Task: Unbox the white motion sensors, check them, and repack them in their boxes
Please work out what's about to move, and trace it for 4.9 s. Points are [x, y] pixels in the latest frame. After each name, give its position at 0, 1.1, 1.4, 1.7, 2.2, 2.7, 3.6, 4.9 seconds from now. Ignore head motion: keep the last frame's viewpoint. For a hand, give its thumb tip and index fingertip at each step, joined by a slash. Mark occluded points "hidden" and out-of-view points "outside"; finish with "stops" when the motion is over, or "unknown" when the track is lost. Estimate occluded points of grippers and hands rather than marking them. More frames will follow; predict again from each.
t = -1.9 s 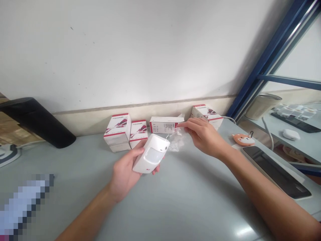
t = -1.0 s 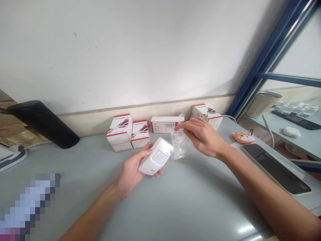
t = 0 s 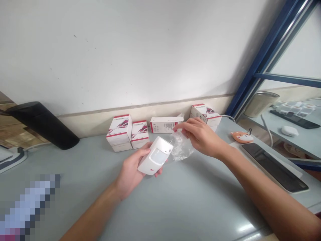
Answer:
white motion sensor: [155, 156] [162, 164] [155, 153] [152, 153] [160, 146] [160, 146] [149, 142] [164, 139]
clear plastic bag: [182, 145] [173, 151] [163, 126] [158, 128] [159, 133] [160, 142] [147, 141] [160, 139]
left hand: [151, 149]/[162, 150] [157, 154]/[164, 153] [149, 147]/[156, 146] [147, 145]/[155, 142] [155, 153]/[155, 141] [162, 157]/[160, 147] [145, 138]/[152, 133] [155, 150]/[153, 134]
right hand: [185, 131]/[175, 132] [175, 140]/[167, 139] [195, 119]/[191, 119] [165, 143]/[160, 152] [164, 150]/[164, 146] [164, 158]/[160, 144] [167, 146]/[170, 150] [177, 131]/[180, 133]

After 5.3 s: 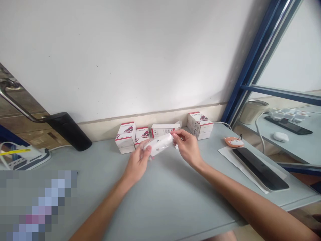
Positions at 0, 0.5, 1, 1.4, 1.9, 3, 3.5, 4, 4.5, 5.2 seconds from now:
white motion sensor: [160, 144] [159, 143] [151, 145] [153, 162] [189, 119] [159, 138] hidden hidden hidden hidden
clear plastic bag: [159, 145] [158, 143] [150, 144] [152, 158] [186, 119] [158, 137] hidden hidden hidden hidden
red and white sensor box: [165, 129] [165, 129] [165, 129] [165, 129] [167, 131] [156, 156] [154, 162] [154, 159] [159, 152] [157, 153]
left hand: [151, 145]/[153, 141] [146, 147]/[155, 140] [141, 139]/[152, 143] [154, 148]/[155, 146] [168, 131]/[168, 122] [156, 153]/[148, 138] [155, 166]/[149, 147] [151, 164]/[153, 152] [155, 163]/[149, 147] [154, 160]/[148, 145]
right hand: [172, 133]/[171, 136] [172, 134]/[174, 134] [166, 146]/[166, 146] [155, 177]/[145, 153] [179, 128]/[190, 110] [162, 155]/[157, 132] [166, 160]/[153, 151] [165, 152]/[163, 149] [167, 154]/[171, 149] [166, 147]/[166, 143]

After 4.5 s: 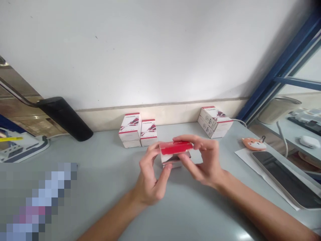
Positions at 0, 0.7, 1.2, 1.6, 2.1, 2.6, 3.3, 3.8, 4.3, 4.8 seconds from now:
white mounting bracket: hidden hidden [185, 140] [197, 117] [172, 147] [175, 159] [169, 142] [171, 148] stops
small white plastic fitting: [192, 140] [192, 140] [192, 140] [192, 140] [192, 140] [192, 140] [192, 140] [188, 155] [198, 143] [184, 146]
left hand: [167, 166]/[162, 149] [165, 161]/[161, 144] [164, 161]/[161, 144] [166, 162]/[158, 153] [169, 167]/[165, 164] [170, 170]/[174, 170] [166, 157]/[173, 141] [167, 164]/[182, 150] [167, 165]/[182, 151] [167, 165]/[184, 147]
right hand: [183, 157]/[192, 153] [183, 148]/[183, 144] [186, 140]/[188, 139] [198, 131]/[200, 125] [191, 152]/[176, 153] [191, 156]/[177, 158] [193, 134]/[189, 130] [190, 152]/[188, 152] [198, 143]/[199, 149] [187, 147]/[188, 151]

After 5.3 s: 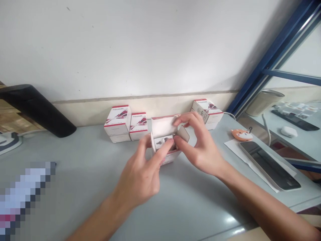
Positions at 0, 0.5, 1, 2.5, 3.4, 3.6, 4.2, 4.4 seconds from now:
red and white sensor box: [166, 144] [166, 146] [162, 147] [146, 138] [136, 119] stops
red and white sensor box: [202, 109] [202, 109] [202, 109] [202, 109] [202, 109] [202, 109] [201, 111] [185, 110]
left hand: [155, 159]/[172, 142] [157, 157]/[167, 142] [155, 150]/[152, 134] [133, 135]/[130, 130] [120, 127]/[108, 119] [120, 127]/[108, 118] [127, 138]/[119, 122] [150, 143]/[143, 127]
right hand: [179, 137]/[178, 132] [175, 135]/[168, 127] [168, 144]/[163, 136] [154, 165]/[158, 128] [140, 129]/[130, 123] [138, 131]/[131, 122] [202, 112]/[209, 104] [190, 120]/[190, 109]

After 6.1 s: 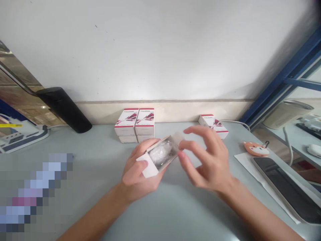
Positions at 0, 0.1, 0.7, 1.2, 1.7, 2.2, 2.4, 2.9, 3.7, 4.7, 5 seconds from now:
red and white sensor box: [161, 155] [162, 154] [165, 155] [158, 141] [174, 141] [171, 136] stops
white motion sensor: [161, 153] [161, 152] [167, 150] [205, 120] [219, 116] [183, 140] [179, 156] [170, 163] [171, 165] [172, 176] [172, 175]
clear plastic bag: [162, 153] [163, 152] [169, 148] [204, 120] [218, 116] [184, 131] [192, 133] [184, 122] stops
left hand: [164, 161]/[161, 154] [163, 160]/[159, 157] [157, 158]/[166, 163] [165, 143]/[141, 117] [178, 132]/[176, 121] [180, 146]/[184, 144] [174, 159]/[181, 155] [168, 158]/[178, 158] [163, 158]/[179, 166] [165, 162]/[175, 185] [163, 164]/[180, 182]
right hand: [180, 154]/[175, 149] [181, 149]/[178, 146] [177, 143]/[174, 144] [221, 114]/[219, 117] [226, 122]/[228, 116] [201, 120]/[199, 125] [208, 116]/[206, 123] [197, 123]/[195, 123] [179, 136]/[176, 150] [249, 100]/[242, 113] [236, 106]/[228, 113]

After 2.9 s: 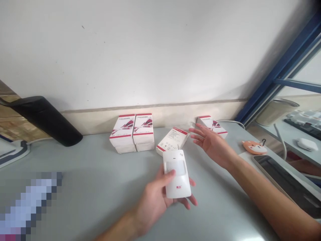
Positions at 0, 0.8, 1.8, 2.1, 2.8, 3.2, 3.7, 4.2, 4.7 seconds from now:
white motion sensor: [177, 174] [178, 176] [180, 188] [180, 188] [181, 190] [179, 188] [176, 184] [167, 175] [169, 173]
left hand: [174, 169]/[184, 167] [169, 169]/[186, 177] [170, 173]/[185, 199] [169, 175]/[189, 195] [171, 177]/[192, 192] [168, 176]/[190, 192] [166, 173]/[187, 188] [159, 166]/[179, 171] [159, 164]/[179, 172]
right hand: [199, 128]/[196, 127] [184, 144]/[181, 159] [249, 102]/[243, 115] [236, 109]/[228, 115] [230, 112]/[228, 117] [229, 113]/[226, 117] [211, 123]/[207, 128] [190, 154]/[176, 149] [195, 135]/[189, 126]

